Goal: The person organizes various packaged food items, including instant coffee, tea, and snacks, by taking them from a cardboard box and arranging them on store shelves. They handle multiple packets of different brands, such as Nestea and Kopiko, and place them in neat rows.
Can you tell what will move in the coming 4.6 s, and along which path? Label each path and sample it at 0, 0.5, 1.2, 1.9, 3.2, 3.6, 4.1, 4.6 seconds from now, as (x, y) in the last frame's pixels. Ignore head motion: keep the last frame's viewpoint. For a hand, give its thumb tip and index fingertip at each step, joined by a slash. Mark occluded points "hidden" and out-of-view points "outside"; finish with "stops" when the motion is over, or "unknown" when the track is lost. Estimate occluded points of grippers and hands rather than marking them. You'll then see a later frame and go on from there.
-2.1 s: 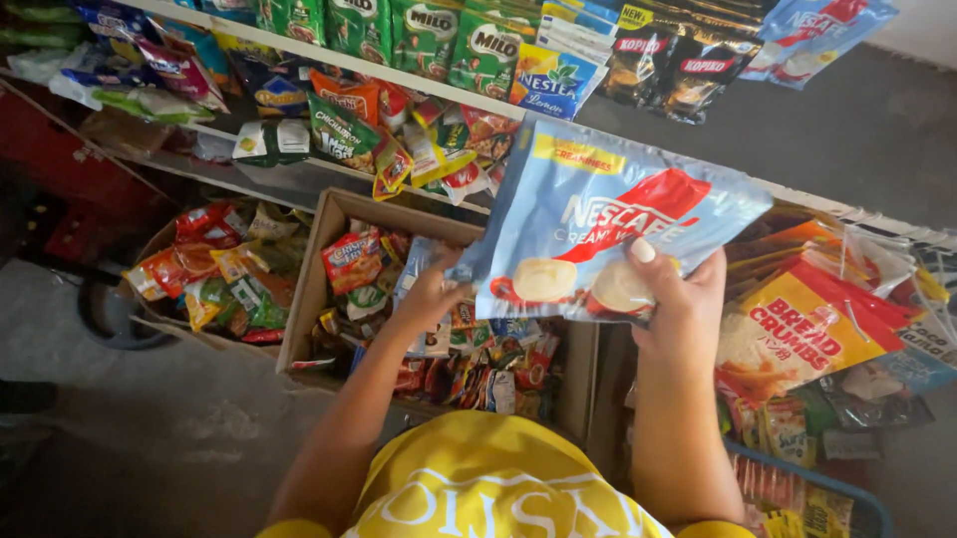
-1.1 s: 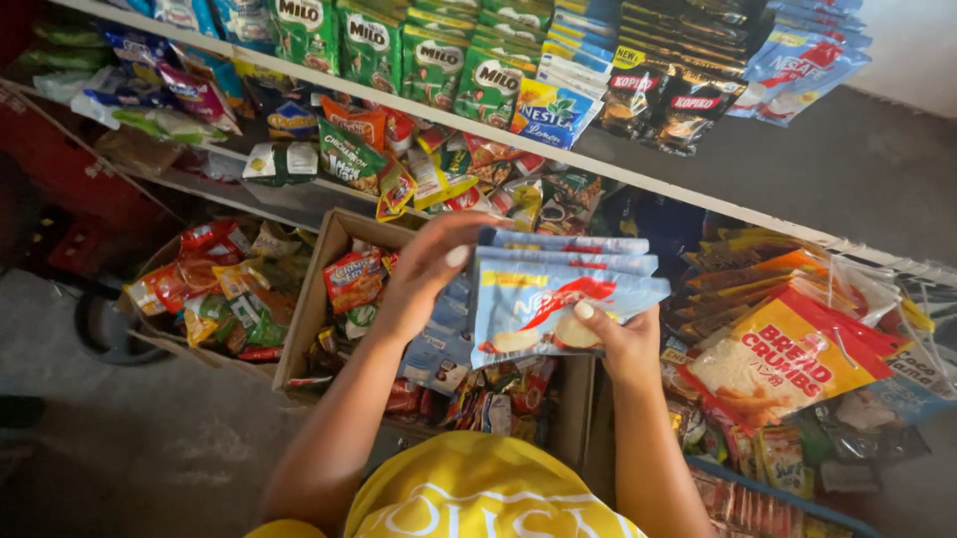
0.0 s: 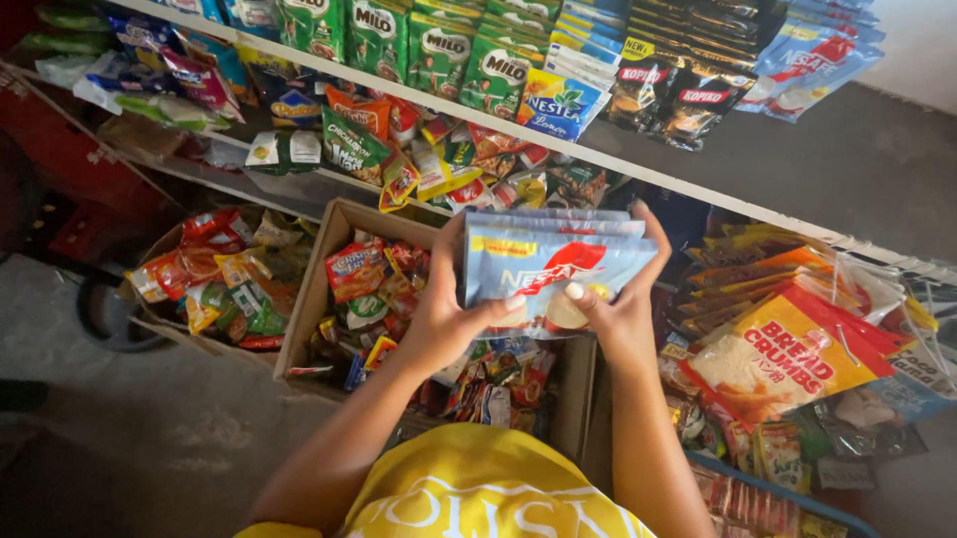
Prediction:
light blue Nescafe sachet strip: (550, 275) (576, 278) (575, 304) (597, 288) (655, 300) (855, 151) (793, 135) (810, 104)
left hand: (517, 306)/(469, 214) (450, 329)/(432, 204) (497, 225)/(531, 205) (505, 357)/(495, 200) (594, 191)/(642, 181) (822, 156)/(830, 53) (772, 159)/(781, 31) (754, 129)/(818, 47)
right hand: (567, 286)/(630, 220) (601, 282)/(624, 231) (592, 323)/(625, 276) (618, 293)/(641, 257) (674, 306)/(712, 255) (864, 160)/(945, 119) (786, 180)/(813, 125) (792, 147)/(798, 111)

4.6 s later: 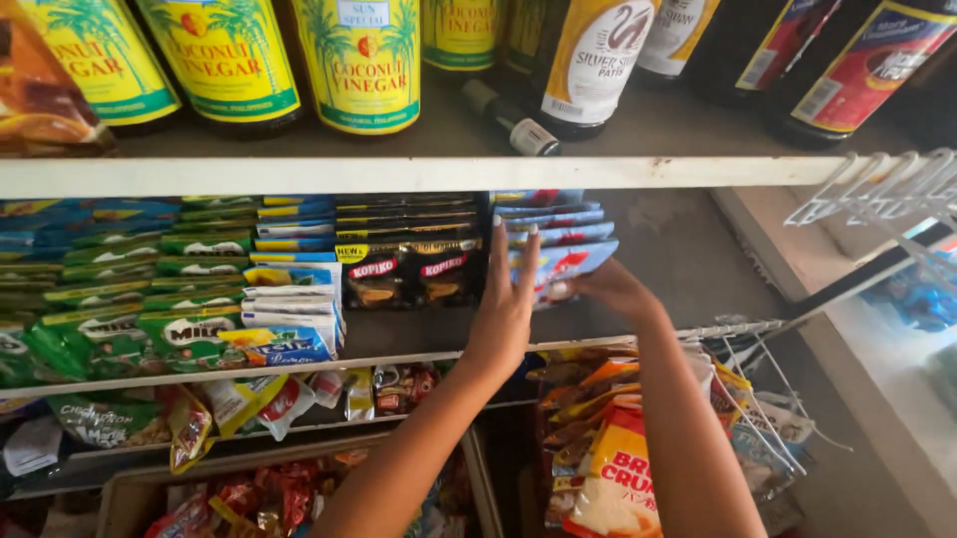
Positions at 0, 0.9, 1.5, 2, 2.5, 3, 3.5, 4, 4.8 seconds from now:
left hand: (518, 294)/(526, 227) outside/(318, 511) outside outside outside outside outside outside outside
right hand: (566, 284)/(558, 248) (561, 474)/(551, 455) outside outside outside outside outside outside outside

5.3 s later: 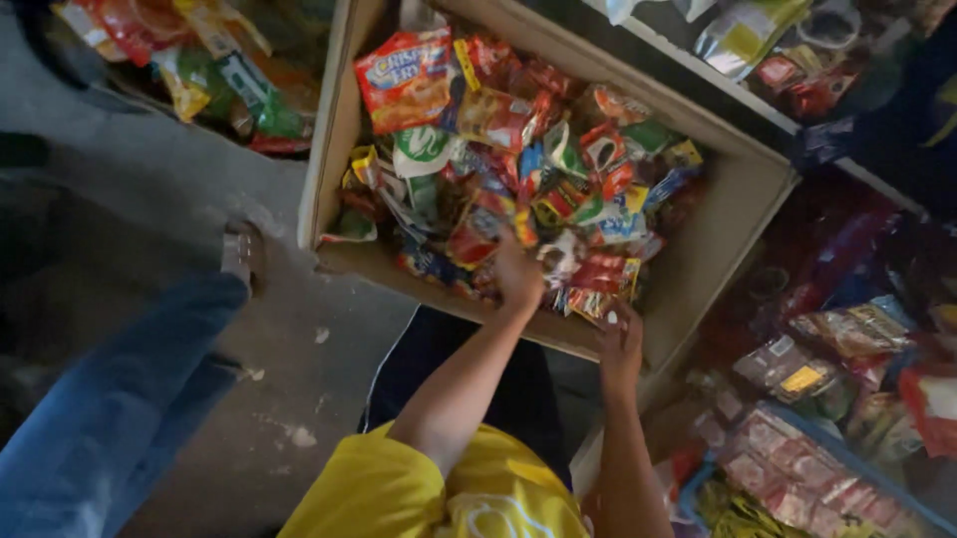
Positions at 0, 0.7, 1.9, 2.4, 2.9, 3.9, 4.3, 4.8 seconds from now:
red Crispy Fry packet: (407, 79) (407, 79) (339, 112) (358, 32) (439, 119) (420, 117) stops
left hand: (524, 240)/(503, 211) (550, 255)/(542, 247) (355, 160)/(361, 136) (354, 73)/(362, 36) (426, 93)/(430, 91) (441, 207)/(476, 190) (343, 72)/(346, 51) (355, 99)/(355, 80)
right hand: (622, 312)/(618, 292) (622, 312)/(628, 297) (388, 208)/(384, 179) (444, 191)/(449, 171) (497, 175)/(509, 170) (485, 112)/(488, 73) (522, 153)/(545, 127) (572, 251)/(600, 226)

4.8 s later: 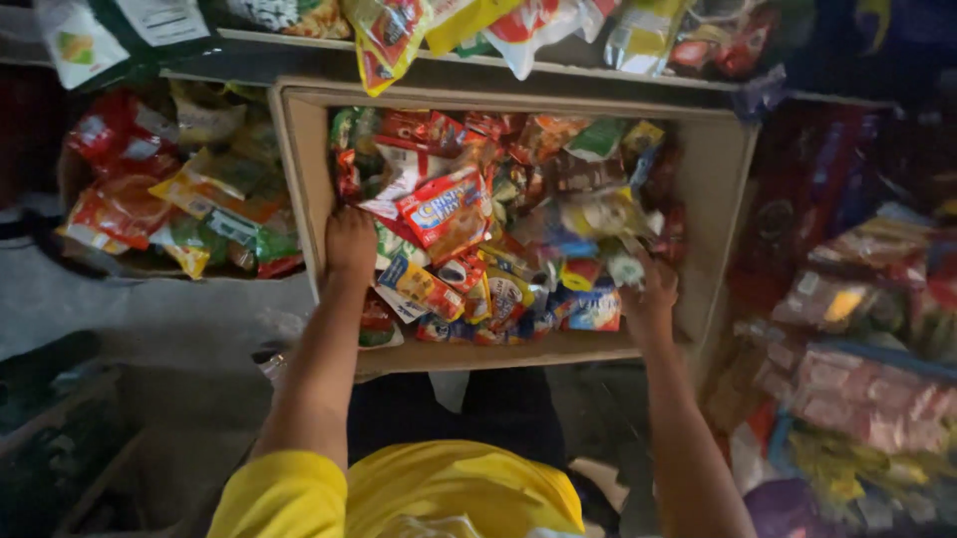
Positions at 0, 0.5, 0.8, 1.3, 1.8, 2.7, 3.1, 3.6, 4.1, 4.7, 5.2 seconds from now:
black and white Mr. Gulaman sachet stack: (389, 257) (402, 306) (404, 333) (342, 351) outside (415, 420) (509, 396) outside hidden outside hidden
left hand: (364, 220)/(357, 203) (366, 283)/(381, 270) (350, 322)/(354, 278) (267, 417)/(266, 288) (142, 514)/(260, 449) (344, 413)/(340, 286) (389, 384)/(344, 244) (923, 482)/(917, 363) unknown
right hand: (625, 282)/(645, 249) (539, 349)/(561, 300) (428, 381)/(452, 302) (463, 403)/(495, 336) outside/(415, 451) (488, 463)/(525, 425) (563, 441)/(571, 374) (885, 413)/outside outside outside (609, 285)/(610, 256)

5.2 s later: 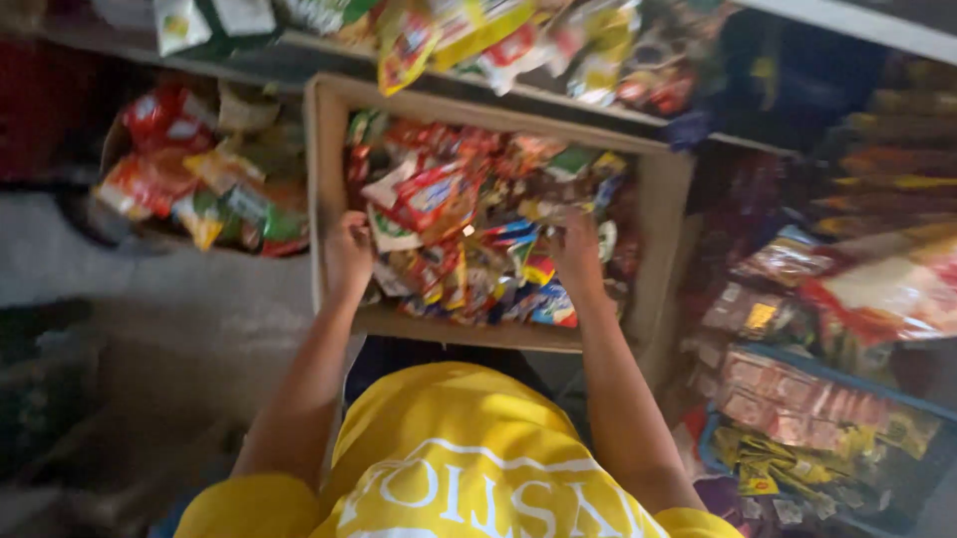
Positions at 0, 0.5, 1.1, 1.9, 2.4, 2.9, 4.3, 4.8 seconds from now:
blue and red Nestea Apple sachet strip: (547, 303) (547, 303) (497, 216) (477, 222) (534, 265) (557, 248) (470, 98) (432, 147)
left hand: (366, 228)/(366, 216) (398, 290)/(397, 262) (385, 291)/(388, 267) (408, 232)/(409, 229) (409, 299)/(412, 287) (411, 261)/(424, 251) (437, 226)/(422, 167) (351, 235)/(410, 138)
right hand: (559, 231)/(562, 207) (504, 245)/(495, 227) (520, 208)/(513, 196) (470, 242)/(486, 215) (524, 273)/(543, 265) (569, 249)/(565, 247) (554, 93)/(543, 72) (508, 160)/(513, 106)

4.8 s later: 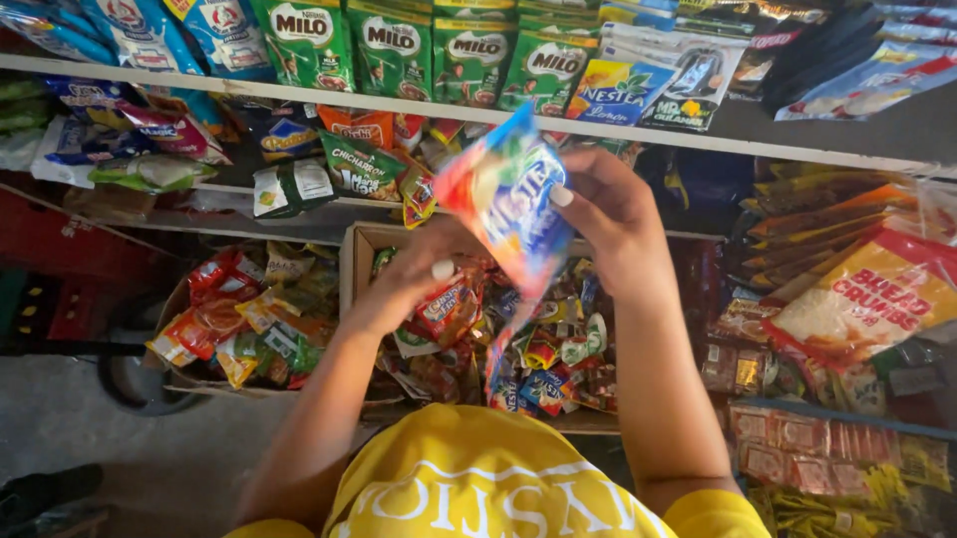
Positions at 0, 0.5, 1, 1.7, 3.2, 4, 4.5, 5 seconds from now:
blue and red Nestea Apple sachet strip: (511, 202) (497, 226) (461, 287) (501, 278) (541, 259) (561, 248) (541, 274) (673, 233)
left hand: (454, 276)/(477, 222) (500, 391)/(521, 361) (424, 195)/(456, 187) (468, 290)/(472, 276) (458, 291)/(475, 224) (487, 270)/(489, 214) (498, 235)/(505, 217) (649, 244)/(636, 179)
right hand: (556, 199)/(553, 174) (536, 176)/(538, 158) (517, 335)/(465, 345) (532, 257)/(515, 235) (564, 234)/(567, 206) (602, 219)/(607, 193) (571, 248)/(587, 214) (713, 212)/(733, 192)

